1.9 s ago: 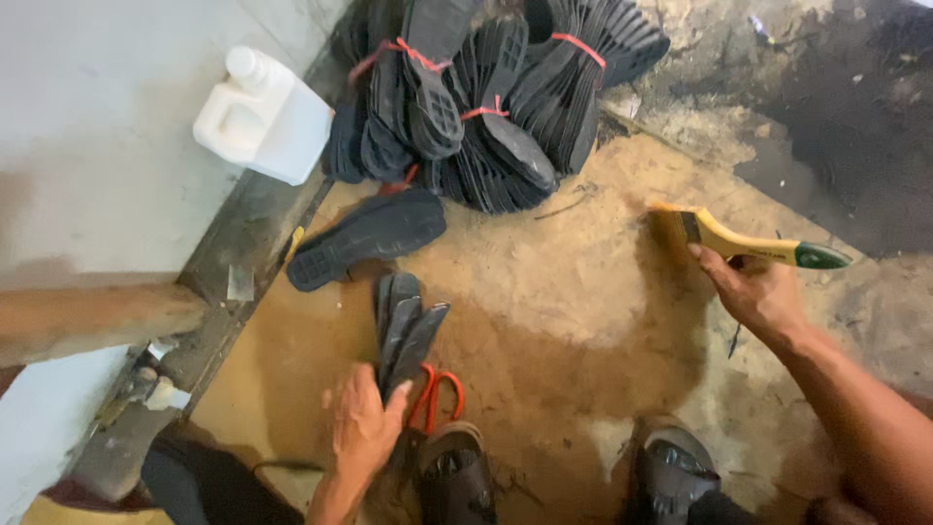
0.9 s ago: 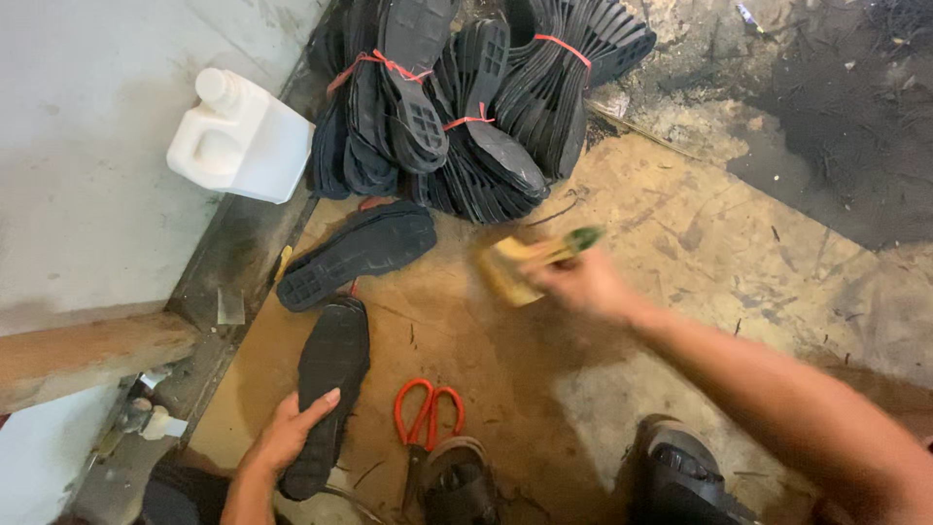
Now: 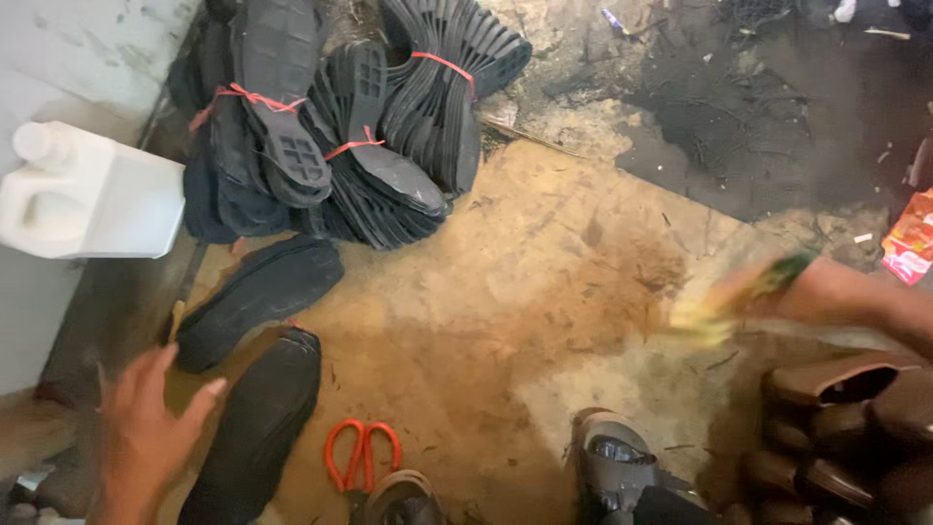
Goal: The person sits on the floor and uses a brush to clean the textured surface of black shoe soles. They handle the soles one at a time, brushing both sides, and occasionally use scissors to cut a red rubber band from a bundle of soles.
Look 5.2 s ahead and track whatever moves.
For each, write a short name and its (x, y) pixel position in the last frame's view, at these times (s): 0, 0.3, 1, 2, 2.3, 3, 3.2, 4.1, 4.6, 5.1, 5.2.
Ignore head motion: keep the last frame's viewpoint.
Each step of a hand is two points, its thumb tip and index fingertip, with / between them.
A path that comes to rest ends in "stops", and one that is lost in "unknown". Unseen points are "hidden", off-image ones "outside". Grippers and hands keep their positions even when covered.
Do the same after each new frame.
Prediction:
yellow brush with green handle tip: (725, 303) (835, 191) (725, 201) (556, 282) (637, 181) (547, 381) (532, 398) (551, 370) (533, 427) (532, 449) (531, 447)
black shoe sole: (259, 296) (264, 289) (410, 378) (523, 310) (525, 307) (530, 299) (530, 298) (529, 295) (522, 287) (672, 224) (602, 248)
left hand: (219, 383)/(170, 341) (235, 350)/(211, 301) (385, 425)/(370, 368) (507, 449)/(503, 402) (509, 445)/(500, 401) (455, 388)/(485, 367) (450, 386)/(484, 369) (441, 384)/(479, 366) (491, 392)/(486, 346) (485, 363)/(495, 308) (471, 358)/(477, 320)
right hand: (723, 320)/(705, 298) (781, 250)/(779, 233) (731, 224)/(727, 208) (571, 284)/(573, 267) (612, 205)/(613, 185) (538, 410)/(532, 391) (538, 413)/(530, 388) (533, 404)/(538, 393) (532, 459)/(524, 437) (540, 477)/(535, 457) (540, 476)/(532, 456)

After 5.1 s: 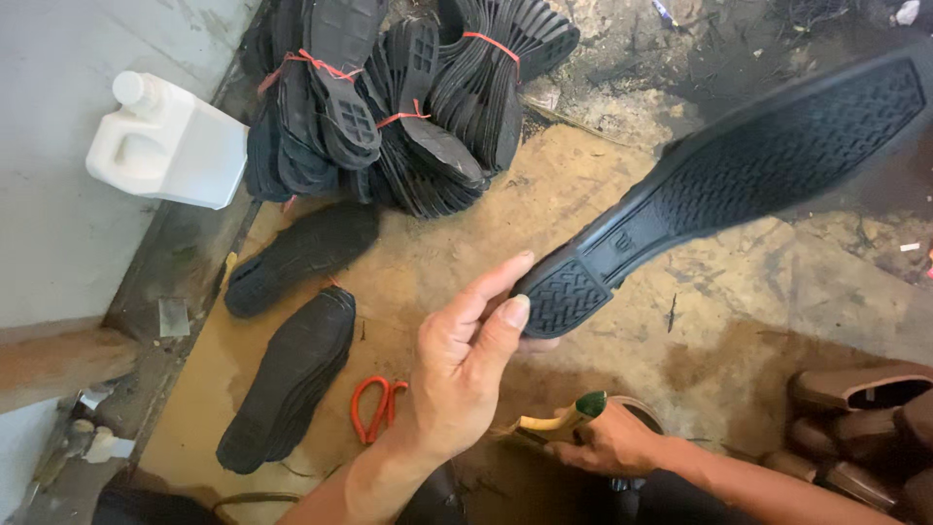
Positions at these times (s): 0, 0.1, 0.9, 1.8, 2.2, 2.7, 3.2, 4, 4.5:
yellow brush with green handle tip: (547, 426) (546, 424) (660, 170) (519, 429) (574, 299) (573, 249) (700, 195) (684, 213) (675, 215)
black shoe sole: (707, 190) (635, 222) (544, 274) (554, 253) (509, 279) (512, 304) (480, 312) (485, 315) (297, 374)
left hand: (514, 314)/(527, 268) (498, 320)/(506, 288) (506, 385)/(504, 354) (516, 331)/(516, 293) (453, 333)/(464, 316) (467, 358)/(474, 338) (426, 370)/(416, 340) (470, 391)/(460, 345) (289, 456)/(270, 423)
right hand: (553, 452)/(549, 435) (552, 452)/(546, 433) (630, 191)/(631, 189) (533, 447)/(539, 428) (564, 336)/(555, 317) (573, 269)/(570, 271) (666, 212)/(671, 203) (666, 231)/(682, 218) (652, 229)/(662, 204)

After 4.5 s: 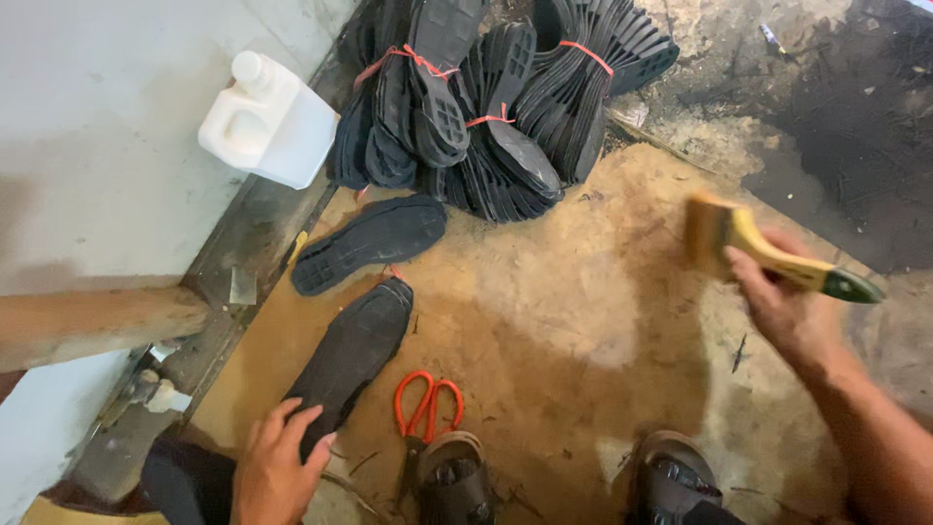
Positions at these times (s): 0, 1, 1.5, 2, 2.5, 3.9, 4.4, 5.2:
yellow brush with green handle tip: (758, 251) (709, 306) (844, 223) (638, 272) (750, 188) (618, 387) (615, 378) (592, 460)
black shoe sole: (369, 241) (382, 246) (598, 286) (611, 295) (614, 294) (615, 298) (620, 293) (743, 269)
left hand: (332, 435)/(318, 401) (355, 293)/(341, 255) (568, 383)/(555, 332) (571, 435)/(581, 396) (575, 435)/(585, 402) (522, 374)/(542, 357) (520, 371)/(542, 357) (611, 340)/(619, 285)
right hand: (731, 262)/(743, 237) (733, 302)/(733, 290) (820, 241)/(833, 222) (638, 306)/(631, 279) (713, 214)/(724, 200) (617, 417)/(616, 395) (620, 409)/(621, 391) (594, 491)/(591, 470)

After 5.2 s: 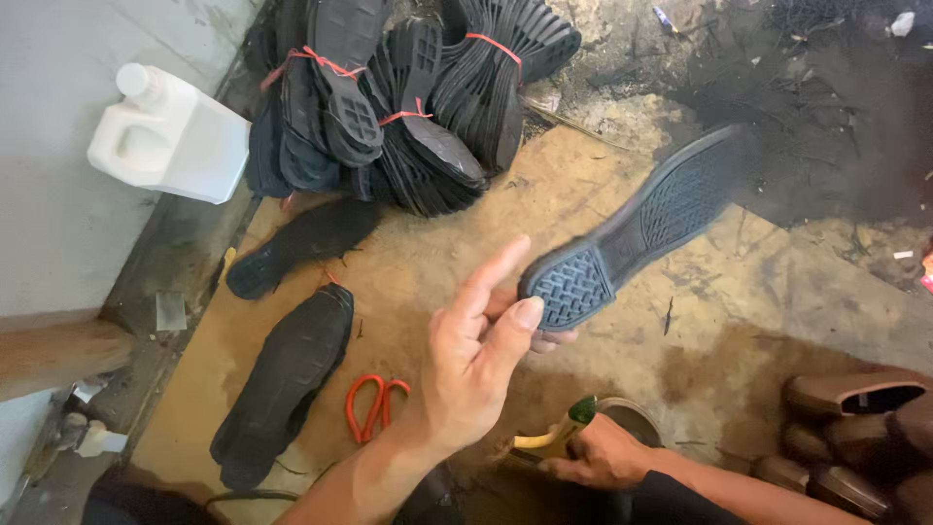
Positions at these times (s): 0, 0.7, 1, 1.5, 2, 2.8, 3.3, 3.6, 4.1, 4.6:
yellow brush with green handle tip: (548, 437) (553, 315) (648, 168) (547, 357) (509, 459) (579, 238) (618, 283) (570, 389) (568, 376) (564, 371)
black shoe sole: (634, 233) (543, 270) (543, 273) (544, 262) (546, 257) (501, 313) (487, 307) (477, 298) (287, 369) (283, 379)
left hand: (525, 315)/(529, 262) (506, 401)/(517, 369) (507, 396)/(514, 368) (467, 342)/(473, 322) (510, 337)/(512, 301) (454, 370)/(463, 353) (455, 373)/(441, 338) (457, 365)/(448, 316) (278, 452)/(262, 413) (283, 284)/(256, 247)
right hand: (552, 467)/(548, 448) (555, 345)/(545, 318) (625, 192)/(635, 179) (549, 383)/(564, 381) (519, 482)/(535, 459) (558, 260)/(557, 243) (593, 304)/(600, 287) (555, 410)/(562, 414) (560, 396)/(580, 409) (556, 392)/(568, 402)

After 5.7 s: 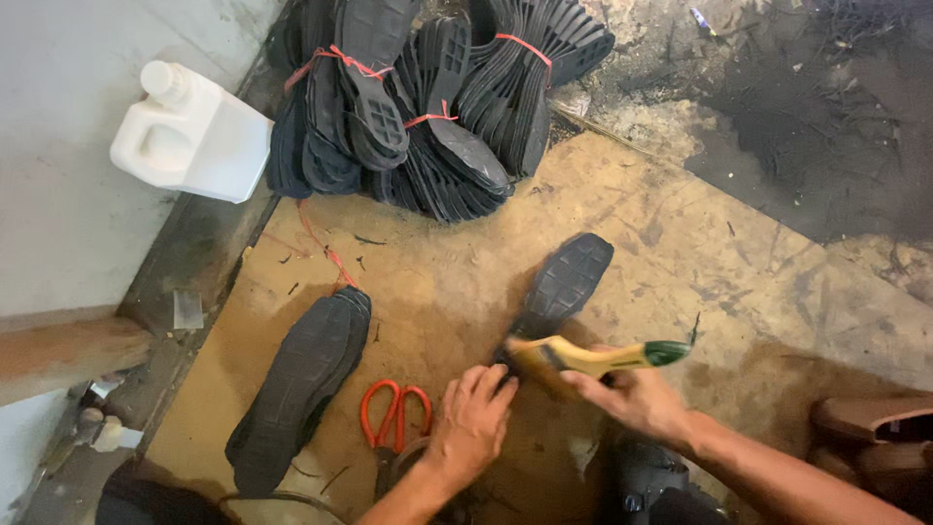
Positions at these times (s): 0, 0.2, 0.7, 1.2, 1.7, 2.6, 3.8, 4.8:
yellow brush with green handle tip: (583, 359) (604, 266) (698, 192) (566, 399) (555, 392) (557, 422) (740, 175) (756, 245)
left hand: (501, 415)/(510, 382) (506, 413)/(514, 377) (517, 403)/(524, 379) (520, 322)/(549, 292) (509, 316)/(543, 292) (510, 319)/(543, 295) (517, 418)/(530, 386) (509, 401)/(510, 363)
right hand: (575, 385)/(574, 373) (602, 280)/(604, 282) (666, 207)/(673, 189) (561, 422)/(583, 423) (561, 415)/(563, 402) (564, 441)/(555, 425) (713, 187)/(722, 182) (709, 252)/(715, 248)

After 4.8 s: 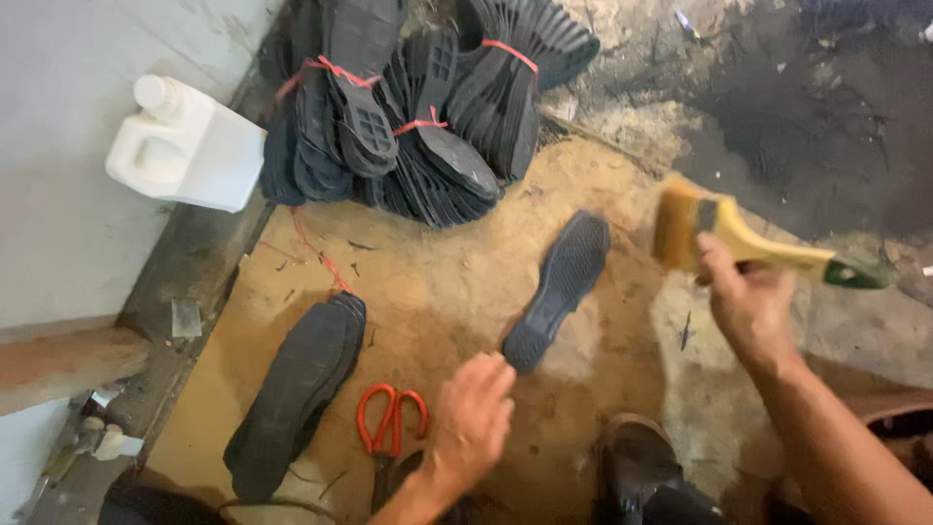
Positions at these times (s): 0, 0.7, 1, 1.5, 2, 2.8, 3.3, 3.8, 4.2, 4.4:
yellow brush with green handle tip: (744, 244) (552, 364) (545, 378) (540, 455) (643, 271) (633, 193) (748, 160) (679, 87) (592, 328) (551, 458)
black shoe sole: (558, 290) (562, 279) (563, 284) (562, 274) (499, 301) (514, 302) (484, 318) (482, 326) (494, 313) (494, 312)
left hand: (503, 402)/(503, 364) (489, 374)/(483, 342) (478, 360)/(486, 337) (527, 352)/(528, 313) (445, 358)/(452, 340) (458, 367)/(468, 350) (423, 372)/(430, 356) (431, 384)/(427, 363) (446, 368)/(447, 348) (445, 368)/(448, 350)
right hand: (698, 251)/(704, 247) (562, 363)/(555, 349) (564, 409)/(562, 387) (543, 482)/(556, 466) (596, 303)/(593, 290) (616, 213)/(612, 206) (709, 170)/(705, 174) (644, 104)/(658, 104) (599, 350)/(598, 344) (560, 451)/(557, 437)

